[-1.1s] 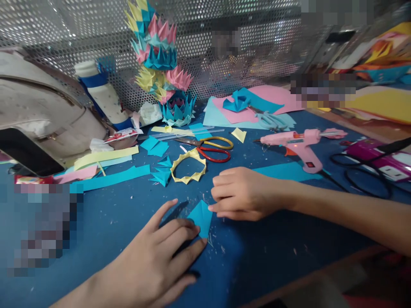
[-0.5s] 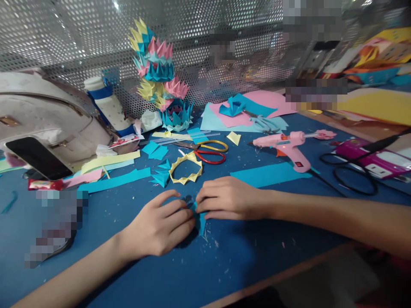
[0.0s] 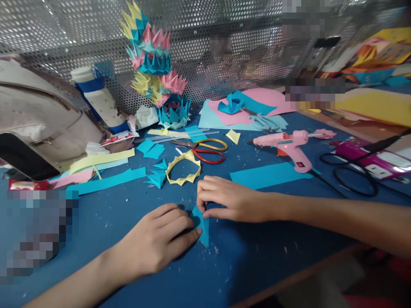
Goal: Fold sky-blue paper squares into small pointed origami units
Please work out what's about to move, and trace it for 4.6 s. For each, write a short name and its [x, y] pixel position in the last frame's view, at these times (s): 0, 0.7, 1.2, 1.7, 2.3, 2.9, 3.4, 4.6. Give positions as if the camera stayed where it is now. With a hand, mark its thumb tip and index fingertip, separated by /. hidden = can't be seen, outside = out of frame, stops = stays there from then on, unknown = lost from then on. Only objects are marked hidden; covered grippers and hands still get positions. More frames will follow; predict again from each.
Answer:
left hand: [195, 237]/[203, 232] [193, 245]/[207, 231] [192, 256]/[213, 242] [192, 261]/[211, 242] [196, 243]/[202, 233] [180, 270]/[197, 256] [190, 274]/[205, 249] [180, 304]/[207, 248]
right hand: [201, 218]/[204, 214] [197, 223]/[204, 214] [199, 215]/[203, 212] [216, 232]/[209, 227] [216, 241]/[210, 229] [218, 240]/[215, 230] stops

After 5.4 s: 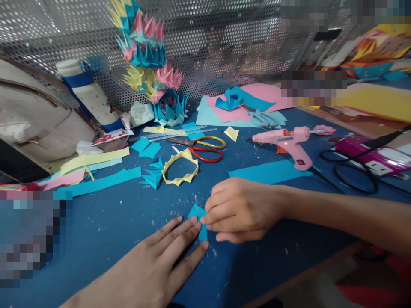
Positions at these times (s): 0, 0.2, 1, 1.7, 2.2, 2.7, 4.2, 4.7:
left hand: outside/[211, 244] outside/[209, 248] outside/[210, 250] outside/[211, 253] outside/[212, 252] outside/[212, 251] outside/[212, 249] outside/[210, 247]
right hand: [216, 240]/[216, 233] [216, 240]/[215, 233] [208, 234]/[192, 227] [199, 219]/[190, 214] [87, 211]/[54, 217] unknown

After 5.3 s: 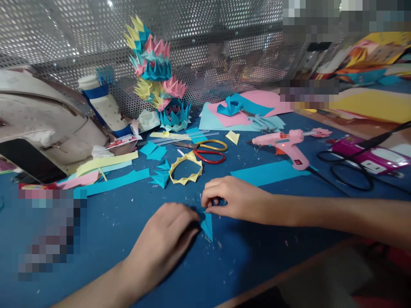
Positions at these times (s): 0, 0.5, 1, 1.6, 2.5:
left hand: [196, 227]/[202, 222] [195, 211]/[197, 217] [195, 217]/[196, 221] [192, 251]/[205, 236] [192, 243]/[207, 229]
right hand: [208, 210]/[207, 211] [209, 211]/[206, 214] [213, 219]/[217, 217] [219, 228]/[217, 222] [206, 224]/[207, 215]

